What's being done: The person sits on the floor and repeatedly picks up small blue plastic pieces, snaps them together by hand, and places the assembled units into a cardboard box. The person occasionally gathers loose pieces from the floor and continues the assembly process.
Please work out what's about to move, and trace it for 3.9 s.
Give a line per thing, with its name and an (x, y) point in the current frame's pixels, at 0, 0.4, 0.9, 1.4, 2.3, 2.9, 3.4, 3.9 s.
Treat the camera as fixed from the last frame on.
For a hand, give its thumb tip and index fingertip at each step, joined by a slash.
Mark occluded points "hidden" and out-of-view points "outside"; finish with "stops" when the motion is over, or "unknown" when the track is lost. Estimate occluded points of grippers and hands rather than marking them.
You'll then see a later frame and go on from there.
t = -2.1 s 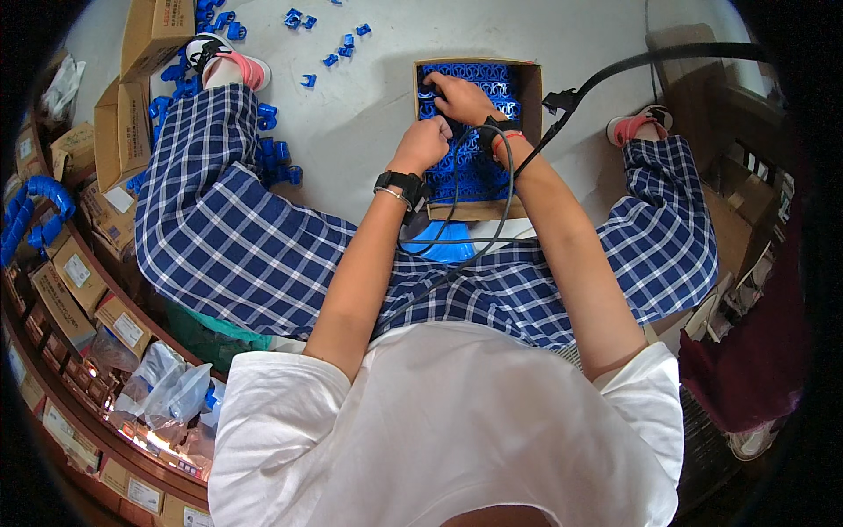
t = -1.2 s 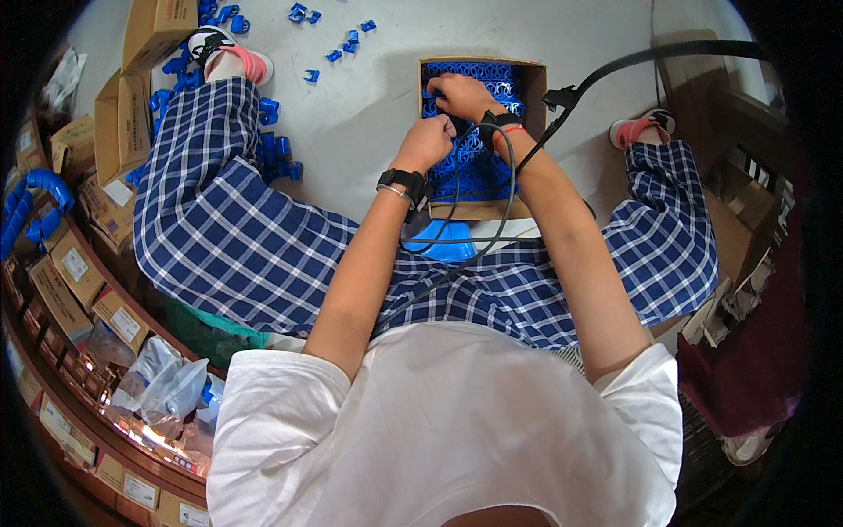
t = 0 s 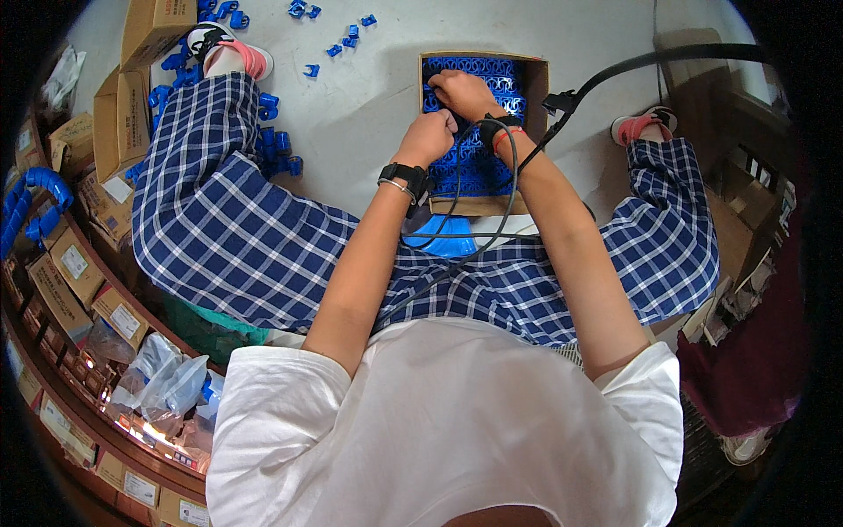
blue plastic pipe clip: hidden hidden hidden hidden (443, 127) (436, 98) (443, 85) (463, 75)
left hand: (445, 129)/(449, 127) (444, 128)/(450, 129) (447, 124)/(451, 125) (447, 123)/(451, 126) (442, 96)/(463, 111) (406, 72)/(448, 76) (433, 80)/(444, 75) (440, 119)/(431, 84)
right hand: (441, 92)/(434, 84) (445, 91)/(442, 71) (442, 91)/(437, 75) (440, 91)/(434, 76) (461, 85)/(458, 76) (440, 106)/(438, 88) (444, 91)/(447, 80) (459, 81)/(463, 69)

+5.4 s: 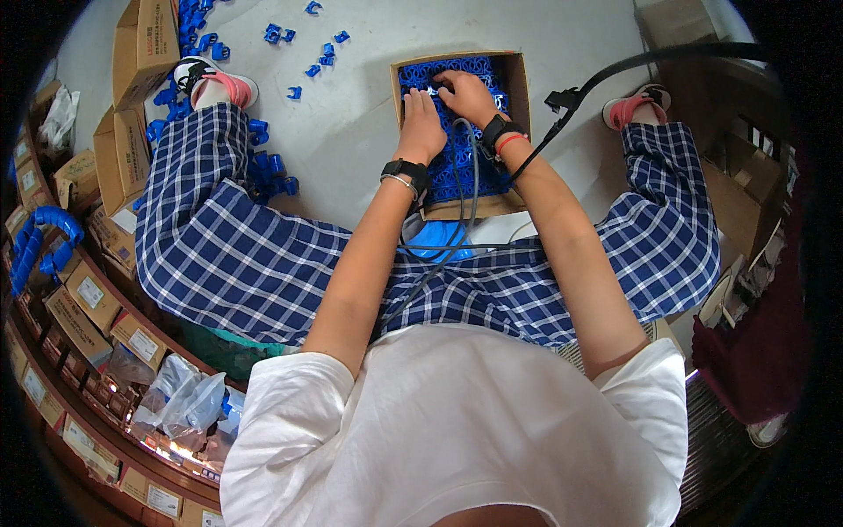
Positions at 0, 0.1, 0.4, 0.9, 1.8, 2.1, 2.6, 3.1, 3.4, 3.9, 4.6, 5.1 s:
handful of blue plastic clips: (321, 62) (321, 62) (321, 62) (321, 62) (321, 62) (321, 62) (319, 28) (335, 33) (317, 48) (385, 77) (472, 104) (459, 100)
blue plastic pipe clip: hidden hidden hidden hidden hidden hidden hidden hidden hidden hidden (459, 59) (480, 75)
left hand: (434, 123)/(422, 92) (433, 122)/(423, 91) (432, 123)/(422, 92) (432, 121)/(426, 97) (369, 63)/(365, 49) (332, 86)/(283, 91) (375, 46)/(334, 28) (356, 52)/(343, 52) (314, 42)/(323, 48) (369, 14)/(397, 15) (457, 58)/(458, 60) (470, 110)/(455, 102)
right hand: (441, 90)/(439, 79) (442, 90)/(439, 80) (441, 90)/(436, 78) (432, 93)/(420, 85) (473, 71)/(466, 65) (475, 77)/(468, 69) (461, 110)/(453, 102) (470, 118)/(463, 111) (472, 109)/(465, 101) (470, 52)/(463, 35) (462, 62)/(458, 55) (473, 78)/(474, 73)

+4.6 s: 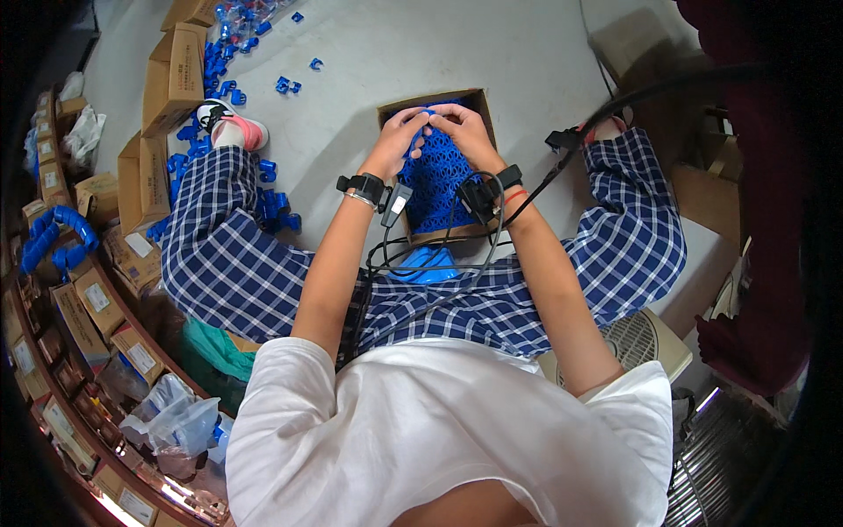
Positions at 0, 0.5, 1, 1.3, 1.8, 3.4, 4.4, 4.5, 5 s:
handful of blue plastic clips: (415, 137) (427, 158) hidden hidden hidden (425, 163) hidden hidden hidden
blue plastic pipe clip: (429, 115) (452, 129) (443, 137) (444, 138) (441, 139) hidden hidden hidden hidden
left hand: (427, 114)/(429, 115) (444, 161)/(432, 155) (432, 172)/(422, 137) (431, 173)/(424, 141) (434, 172)/(425, 142) (431, 142)/(436, 146) (437, 163)/(411, 142) stops
right hand: (432, 117)/(429, 111) (445, 132)/(447, 128) (446, 140)/(443, 134) (447, 141)/(443, 137) (446, 143)/(442, 139) (459, 140)/(443, 123) (449, 153)/(433, 135) (446, 154)/(430, 135) (440, 158)/(424, 137)

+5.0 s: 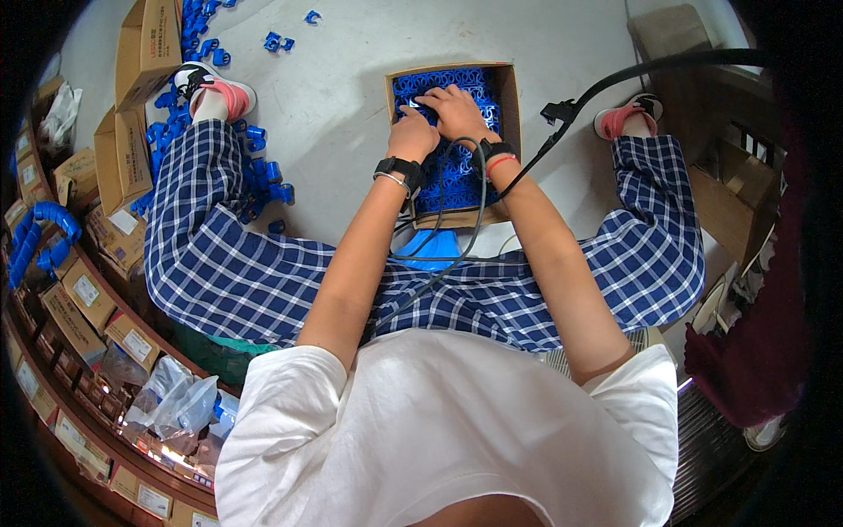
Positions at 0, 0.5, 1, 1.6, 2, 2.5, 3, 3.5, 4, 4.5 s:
blue plastic pipe clip: hidden hidden hidden hidden hidden (426, 100) (444, 76) (467, 88) (463, 96) (463, 96)
left hand: (431, 128)/(399, 105) (430, 117)/(409, 100) (432, 126)/(421, 106) (433, 126)/(411, 101) (435, 112)/(423, 107) (409, 80)/(434, 95) (423, 87)/(427, 96) (435, 110)/(438, 86) (434, 122)/(444, 100) (434, 123)/(444, 101)
right hand: (436, 122)/(418, 98) (461, 102)/(446, 81) (459, 113)/(439, 93) (445, 120)/(422, 96) (448, 103)/(427, 87) (426, 112)/(414, 92) (444, 86)/(442, 70) (469, 92)/(471, 84) (469, 101)/(466, 94) (470, 98)/(465, 95)

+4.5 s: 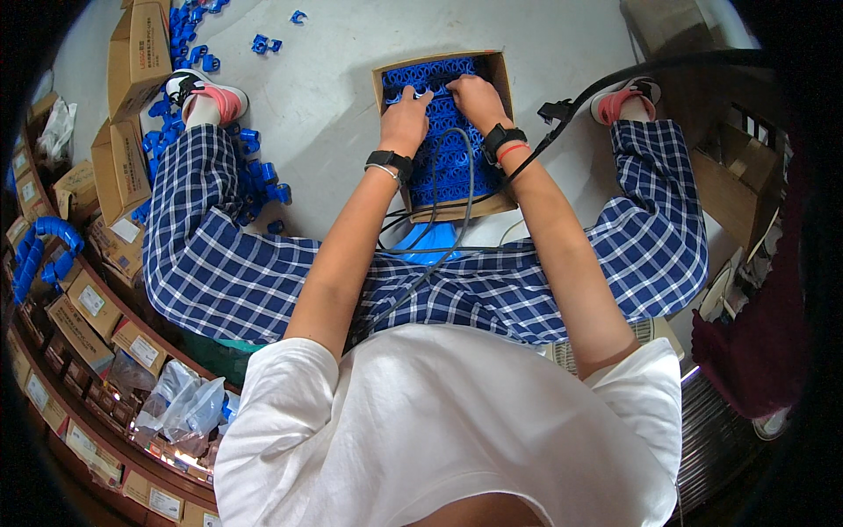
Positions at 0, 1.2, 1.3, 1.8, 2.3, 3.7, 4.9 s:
blue plastic pipe clip: hidden hidden hidden hidden hidden (417, 95) (439, 75)
left hand: (420, 117)/(429, 95) (423, 119)/(436, 91) (423, 119)/(436, 92) (421, 117)/(437, 91) (421, 118)/(438, 91) (405, 73)/(428, 83) (436, 80)/(436, 74)
right hand: (455, 90)/(450, 87) (453, 90)/(451, 87) (453, 91)/(452, 87) (454, 89)/(452, 85) (455, 90)/(453, 86) (422, 101)/(414, 85) (447, 80)/(442, 72)

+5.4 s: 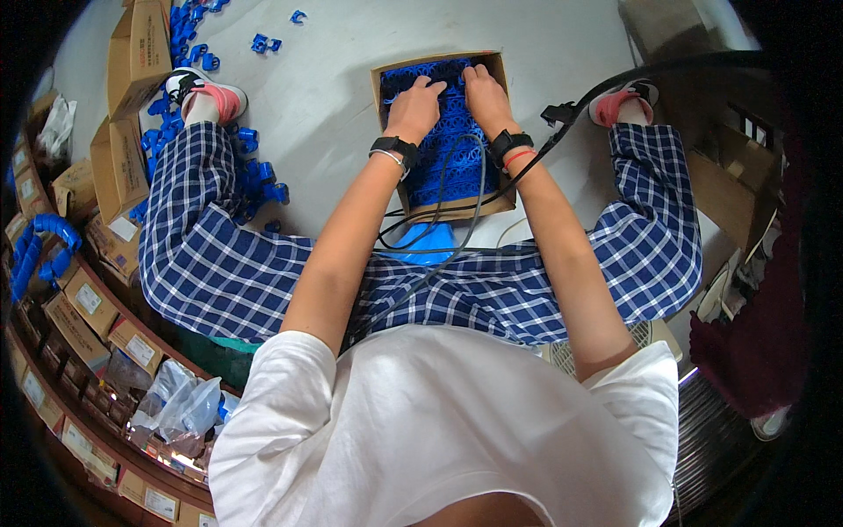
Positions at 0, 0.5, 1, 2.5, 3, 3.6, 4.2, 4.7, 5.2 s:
left hand: (430, 101)/(441, 86) (427, 116)/(443, 95) (431, 113)/(442, 92) (427, 101)/(441, 84) (426, 101)/(441, 85) (429, 107)/(442, 88) (433, 117)/(442, 91) (427, 94)/(429, 85) (429, 95)/(422, 88)
right hand: (469, 84)/(468, 79) (467, 89)/(464, 83) (466, 90)/(462, 86) (464, 90)/(460, 88) (462, 90)/(456, 80) (459, 92)/(452, 82) (455, 95)/(451, 83) (453, 95)/(450, 84) (442, 95)/(452, 85)

